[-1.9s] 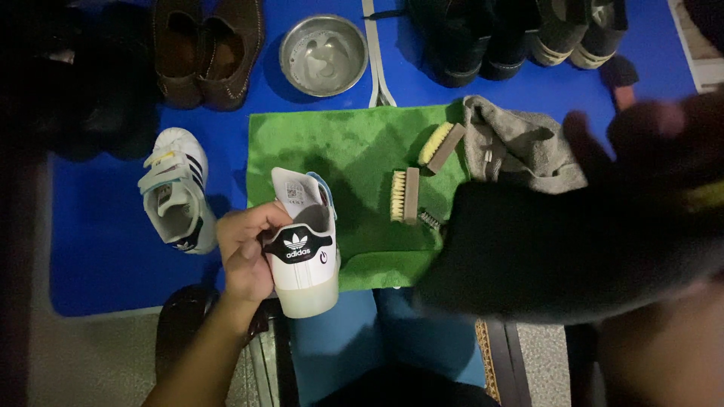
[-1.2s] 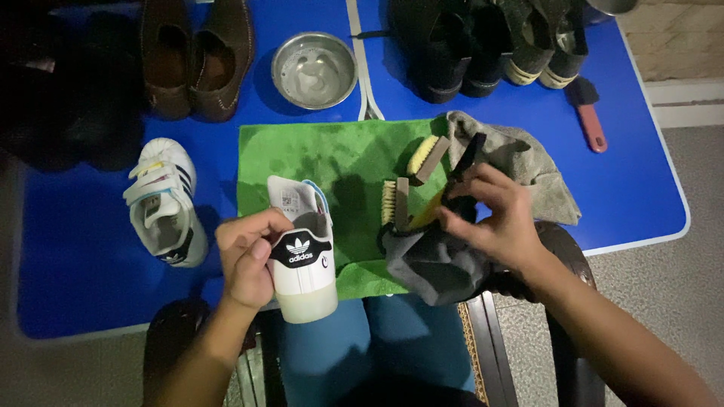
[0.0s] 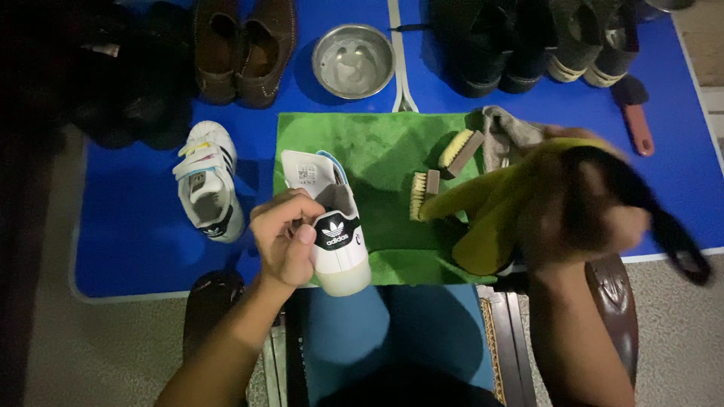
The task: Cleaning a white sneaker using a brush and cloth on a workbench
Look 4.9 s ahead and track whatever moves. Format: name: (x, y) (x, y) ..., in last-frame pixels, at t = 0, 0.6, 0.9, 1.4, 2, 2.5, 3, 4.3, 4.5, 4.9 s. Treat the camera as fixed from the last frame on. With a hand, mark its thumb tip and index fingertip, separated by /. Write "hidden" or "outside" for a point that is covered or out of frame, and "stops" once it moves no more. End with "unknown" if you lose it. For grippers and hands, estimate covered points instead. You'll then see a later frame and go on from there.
white sneaker with black stripes: (334, 226) (331, 215) (327, 213) (328, 211) (321, 208) (335, 226) (400, 259) (372, 175) stops
gray and yellow cloth: (526, 203) (425, 217) (417, 193) (410, 172) (405, 166) (410, 143) (477, 308) (436, 224) (439, 219) (442, 223)
left hand: (308, 231)/(320, 230) (323, 217)/(325, 223) (316, 211)/(321, 218) (327, 209)/(326, 220) (338, 208)/(328, 222) (327, 224)/(331, 234) (388, 245)/(394, 252) (401, 183)/(397, 192) (402, 181)/(397, 189) (404, 188)/(400, 194)
right hand: (565, 154)/(569, 145) (421, 161)/(416, 160) (403, 125)/(402, 124) (364, 78)/(371, 71) (372, 82)/(360, 76) (425, 35)/(449, 73) (459, 290)/(438, 264) (419, 215)/(411, 201) (413, 204)/(405, 197) (419, 209)/(423, 217)

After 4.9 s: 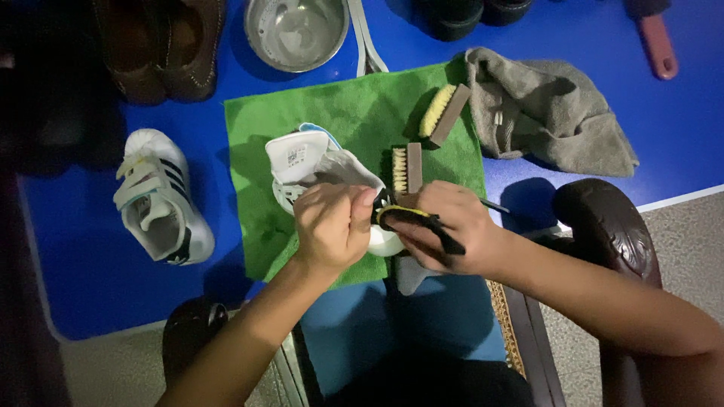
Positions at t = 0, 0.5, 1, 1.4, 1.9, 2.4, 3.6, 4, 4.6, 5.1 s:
white sneaker with black stripes: (336, 181) (331, 187) (334, 187) (335, 183) (338, 184) (328, 176) (342, 188) (342, 185) (341, 189) (341, 195)
left hand: (371, 193)/(369, 197) (362, 205)/(362, 206) (363, 209)/(359, 211) (364, 198)/(361, 204) (360, 196)/(362, 201) (354, 188)/(348, 200) (368, 209)/(372, 241) (365, 209)/(371, 239) (373, 215)/(377, 247) (343, 211)/(410, 217)
right hand: (390, 222)/(398, 231) (391, 222)/(378, 213) (392, 223)/(380, 216) (397, 219)/(384, 208) (396, 211)/(385, 200) (388, 207)/(383, 188) (409, 207)/(397, 191) (398, 218)/(383, 206) (397, 228)/(385, 212) (400, 224)/(397, 213)

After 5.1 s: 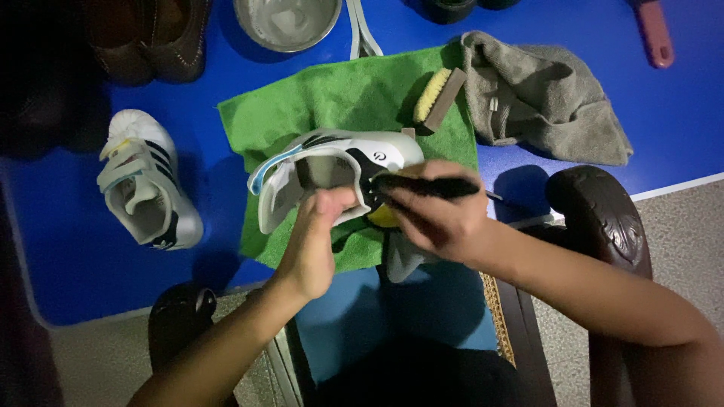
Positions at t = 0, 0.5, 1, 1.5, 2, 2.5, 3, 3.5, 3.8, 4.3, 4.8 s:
white sneaker with black stripes: (330, 172) (330, 174) (333, 178) (328, 178) (336, 180) (329, 175) (329, 178) (329, 178) (325, 179) (327, 181) (320, 183)
gray and yellow cloth: (409, 220) (412, 210) (408, 222) (409, 214) (417, 223) (412, 209) (412, 218) (417, 209) (418, 201) (417, 200) (410, 206)
left hand: (331, 186)/(401, 198) (315, 197)/(411, 193) (296, 199)/(389, 203) (281, 200)/(395, 189) (290, 201)/(400, 193) (290, 200)/(388, 185) (293, 204)/(384, 191) (360, 221)/(387, 196) (412, 239)/(389, 209) (402, 208)/(386, 223) (376, 199)/(365, 231)
right hand: (392, 206)/(389, 195) (399, 189)/(384, 177) (390, 216)/(383, 214) (392, 208)/(381, 190) (393, 210)/(380, 202) (392, 197)/(379, 181) (392, 208)/(381, 196) (393, 178)/(385, 164) (410, 201)/(403, 143) (404, 210)/(393, 139) (398, 208)/(384, 147)

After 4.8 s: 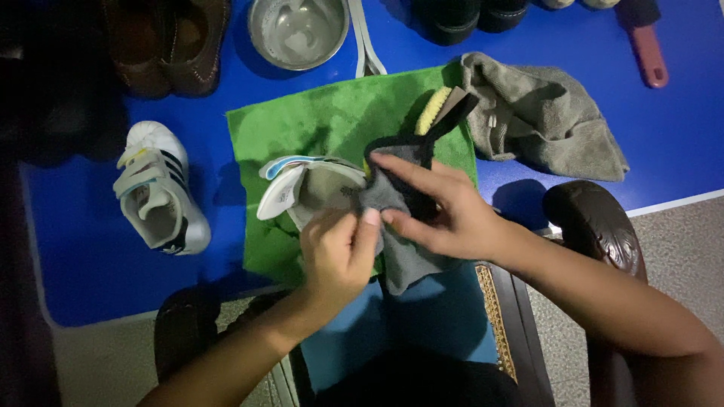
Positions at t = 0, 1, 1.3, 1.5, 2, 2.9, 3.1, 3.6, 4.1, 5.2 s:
white sneaker with black stripes: (320, 192) (318, 195) (313, 191) (314, 193) (318, 188) (325, 190) (320, 189) (315, 193) (317, 183) (291, 198)
gray and yellow cloth: (405, 215) (409, 215) (400, 222) (397, 222) (415, 211) (426, 212) (432, 217) (413, 230) (419, 230) (390, 236)
left hand: (372, 208)/(362, 239) (380, 216)/(372, 240) (370, 200)/(360, 231) (367, 206)/(362, 241) (380, 217)/(375, 195) (381, 207)/(380, 206) (363, 208)/(368, 210) (367, 203)/(374, 206) (353, 189)/(353, 218) (341, 186)/(327, 222)
right hand: (394, 217)/(381, 159) (394, 202)/(384, 151) (390, 208)/(376, 161) (390, 210)/(377, 163) (425, 165)/(422, 112) (408, 173)/(403, 132) (406, 207)/(413, 154) (387, 203)/(379, 190) (392, 204)/(388, 196) (371, 247)/(356, 232)

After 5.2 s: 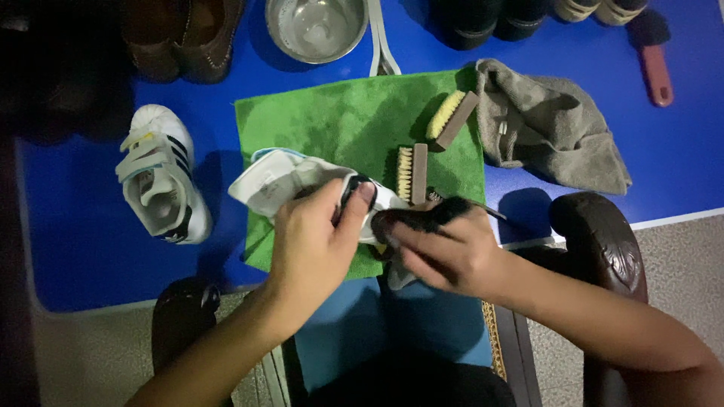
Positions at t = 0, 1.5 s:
white sneaker with black stripes: (317, 190) (341, 229)
left hand: (368, 181)/(349, 216) (359, 174)/(358, 186)
right hand: (392, 245)/(379, 229) (389, 173)/(388, 163)

